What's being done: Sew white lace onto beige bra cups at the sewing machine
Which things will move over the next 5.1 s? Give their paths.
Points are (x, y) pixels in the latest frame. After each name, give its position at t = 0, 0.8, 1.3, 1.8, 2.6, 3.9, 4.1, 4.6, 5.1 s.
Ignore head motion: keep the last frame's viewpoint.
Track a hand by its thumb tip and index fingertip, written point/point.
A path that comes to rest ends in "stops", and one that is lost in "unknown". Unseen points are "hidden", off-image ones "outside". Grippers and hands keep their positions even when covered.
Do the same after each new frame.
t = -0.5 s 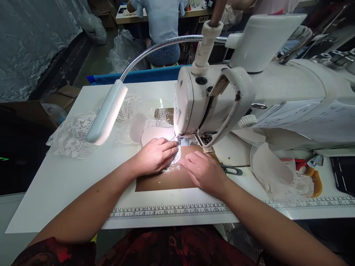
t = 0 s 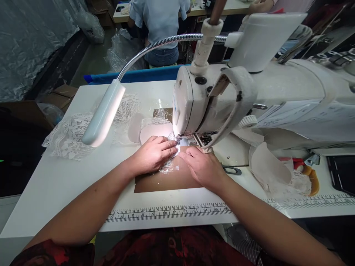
beige bra cup with white lace: (159, 134) (153, 132) (162, 151) (161, 149) (156, 140) (144, 135) (138, 138) (166, 174) (164, 185)
black thread scissors: (230, 170) (230, 170) (230, 170) (230, 170) (230, 170) (217, 171) (215, 171) (213, 163) (191, 169)
left hand: (172, 155)/(178, 150) (171, 153)/(174, 141) (177, 166)/(177, 157) (176, 164)/(179, 153) (173, 155)/(178, 148) (164, 145)/(166, 137) (158, 149)/(163, 149) (170, 161)/(169, 142) (172, 166)/(168, 164)
right hand: (190, 159)/(180, 156) (191, 158)/(180, 150) (191, 162)/(183, 159) (188, 168)/(182, 166) (187, 161)/(180, 155) (196, 163)/(188, 156) (218, 170)/(209, 163) (221, 167)/(211, 158) (190, 166)/(177, 156)

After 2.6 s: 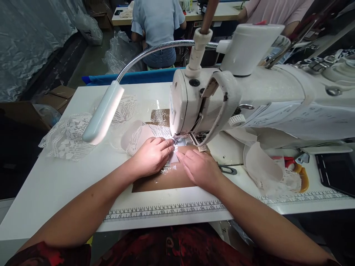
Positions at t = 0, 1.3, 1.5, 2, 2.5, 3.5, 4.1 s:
beige bra cup with white lace: (154, 140) (142, 135) (137, 138) (163, 173) (161, 183) (164, 194) (169, 192)
black thread scissors: (226, 170) (213, 169) (211, 169) (209, 162) (187, 167) (179, 168) (181, 168)
left hand: (170, 155)/(175, 148) (162, 145)/(164, 137) (156, 149)/(160, 149) (167, 160)/(167, 141) (169, 165)/(165, 163) (172, 172)/(162, 176) (155, 173)/(163, 165)
right hand: (184, 161)/(178, 154) (193, 162)/(185, 156) (214, 169)/(206, 162) (217, 165)/(207, 157) (186, 165)/(174, 156) (174, 168)/(171, 164) (175, 171)/(177, 171)

